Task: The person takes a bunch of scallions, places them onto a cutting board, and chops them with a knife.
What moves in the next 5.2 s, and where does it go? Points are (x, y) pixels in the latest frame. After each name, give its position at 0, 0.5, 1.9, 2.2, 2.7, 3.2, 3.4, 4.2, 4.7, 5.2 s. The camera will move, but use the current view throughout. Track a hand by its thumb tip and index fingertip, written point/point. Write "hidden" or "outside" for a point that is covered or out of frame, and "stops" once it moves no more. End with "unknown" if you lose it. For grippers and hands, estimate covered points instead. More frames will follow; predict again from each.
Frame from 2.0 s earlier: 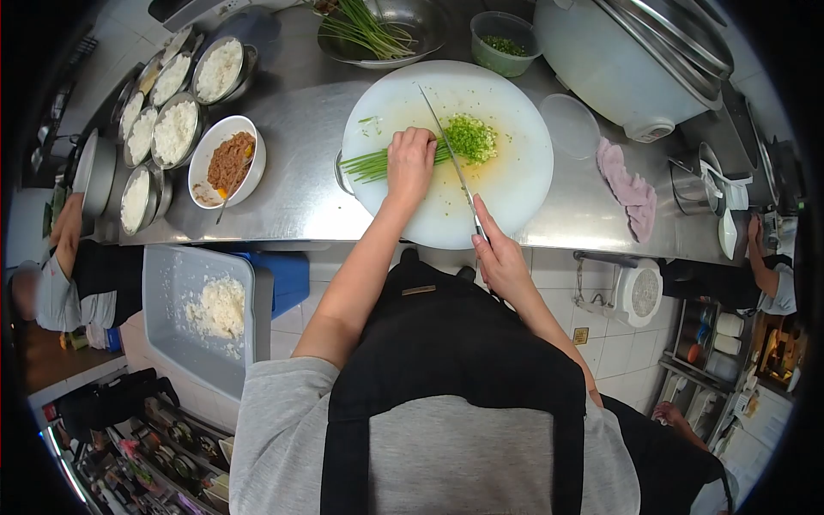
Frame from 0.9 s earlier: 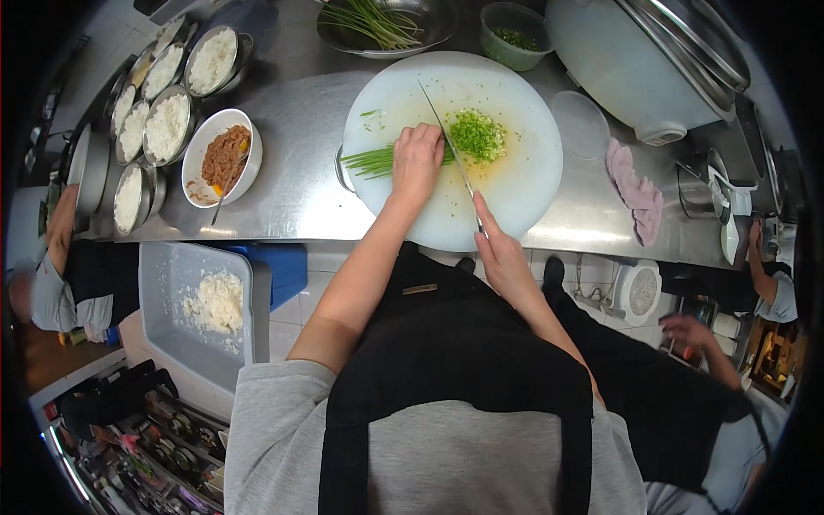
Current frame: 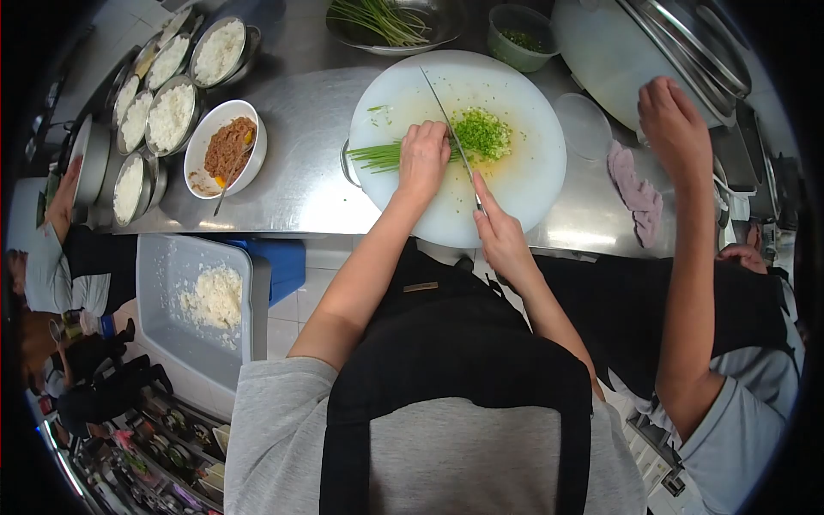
kitchen knife with black handle: (462, 152) (462, 159) (436, 165) (435, 165) (427, 167) (427, 152) (424, 162) (421, 153) (421, 154) (422, 167)
bunch of scallions: (400, 154) (401, 156) (375, 159) (376, 158) (374, 158) stops
left hand: (444, 135)/(444, 130) (443, 138)/(442, 132) (421, 160)/(420, 135) (418, 161)/(416, 137) (418, 155)/(416, 143) (418, 150)/(417, 143) (418, 151)/(418, 144) (418, 152)/(415, 145) stops
right hand: (477, 213)/(477, 175) (477, 222)/(480, 183) (451, 225)/(455, 183) (449, 230)/(454, 187) (443, 232)/(448, 190) (444, 213)/(446, 173) (440, 218)/(442, 178) (437, 209)/(441, 173) (437, 214)/(440, 176) (435, 225)/(437, 187)

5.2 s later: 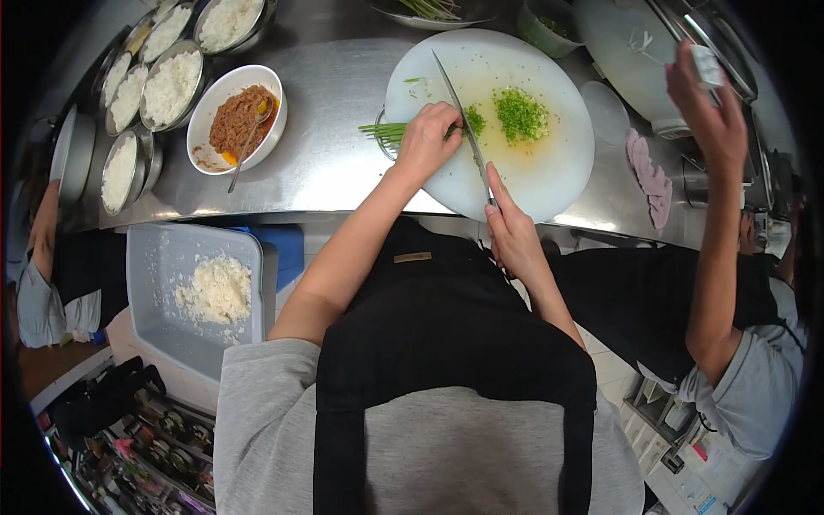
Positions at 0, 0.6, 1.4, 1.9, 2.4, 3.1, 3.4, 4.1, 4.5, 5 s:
kitchen knife with black handle: (474, 142) (468, 130) (521, 137) (522, 136) (513, 136) (504, 116) (500, 119) (507, 128) (501, 124) (502, 132)
bunch of scallions: (409, 131) (409, 131) (451, 120) (452, 121) (450, 122) (448, 119) stops
left hand: (456, 127)/(456, 122) (456, 128)/(455, 121) (488, 123)/(490, 103) (485, 127)/(485, 111) (485, 121)/(486, 116) (485, 121)/(486, 116) (484, 121)/(485, 116) stops
right hand: (488, 201)/(488, 163) (482, 190)/(482, 149) (531, 193)/(533, 155) (535, 191)/(534, 154) (527, 197)/(528, 156) (522, 176)/(520, 140) (517, 175)/(514, 141) (524, 189)/(523, 151) (517, 183)/(517, 144) (521, 191)/(519, 153)

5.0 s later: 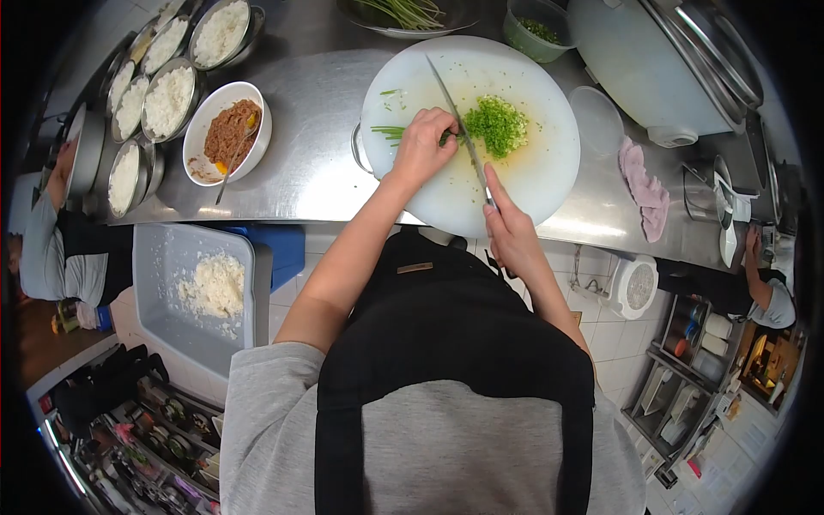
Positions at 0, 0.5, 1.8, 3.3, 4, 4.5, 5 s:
kitchen knife with black handle: (470, 144) (463, 140) (485, 142) (475, 143) (469, 130) (468, 140) (489, 141)
bunch of scallions: (415, 133) (414, 134) (433, 132) (427, 133) (427, 133) (425, 132) (434, 130)
right hand: (487, 205)/(488, 165) (481, 198)/(478, 158) (499, 204)/(501, 163) (494, 201)/(495, 164) (484, 189)/(483, 152) (488, 198)/(489, 157) (503, 190)/(503, 153)

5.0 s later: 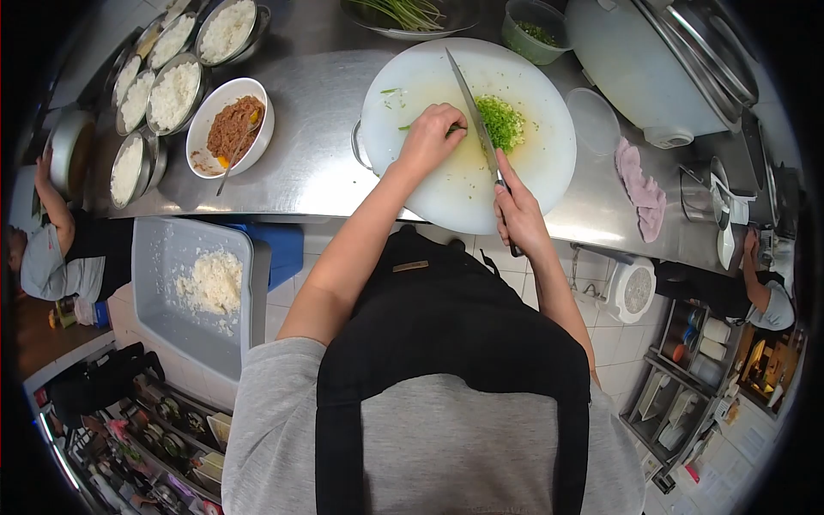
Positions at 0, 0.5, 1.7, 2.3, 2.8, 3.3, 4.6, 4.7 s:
kitchen knife with black handle: (485, 138) (480, 136) (468, 136) (466, 130) (476, 137) stops
right hand: (499, 186)/(500, 150) (495, 193)/(496, 155) (487, 192)/(486, 154) (481, 179)/(481, 144) (492, 191)/(491, 155) stops

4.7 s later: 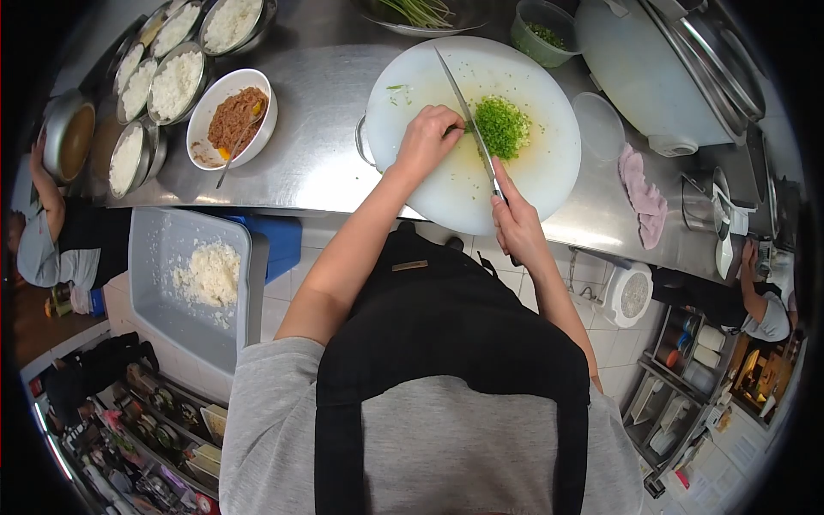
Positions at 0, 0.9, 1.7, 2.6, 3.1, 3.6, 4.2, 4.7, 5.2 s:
kitchen knife with black handle: (479, 139) (472, 138) (485, 138) (475, 139) (468, 125) (469, 138) (468, 132) (480, 139) (495, 139)
right hand: (495, 196)/(495, 158) (489, 193)/(489, 155) (499, 193)/(501, 156) (494, 197)/(494, 160) (484, 182)/(485, 149) (488, 191)/(487, 153) (487, 182)/(484, 146) (497, 195)/(496, 157) (508, 198)/(510, 159)

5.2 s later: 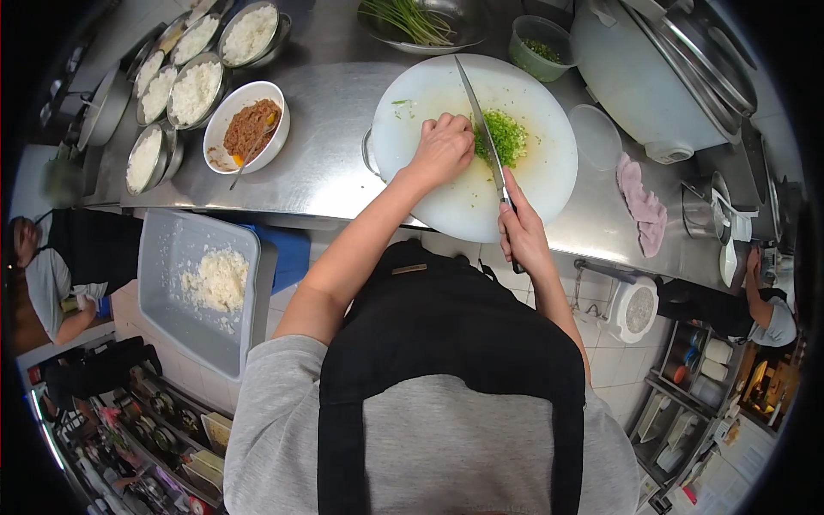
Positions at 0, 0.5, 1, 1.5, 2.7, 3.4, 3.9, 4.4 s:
kitchen knife with black handle: (491, 148) (477, 146) (471, 143) (466, 144) (479, 153) stops
bunch of scallions: (457, 143) (445, 147) (448, 148) (445, 149) stops
left hand: (466, 148)/(466, 144) (449, 156)/(449, 132) (448, 155)/(444, 139) (443, 154)/(439, 145) (432, 143)/(433, 141) stops
right hand: (504, 203)/(506, 167) (494, 200)/(493, 163) (487, 192)/(489, 155) (487, 189)/(486, 153) (498, 199)/(498, 163) (488, 203)/(491, 163) stops

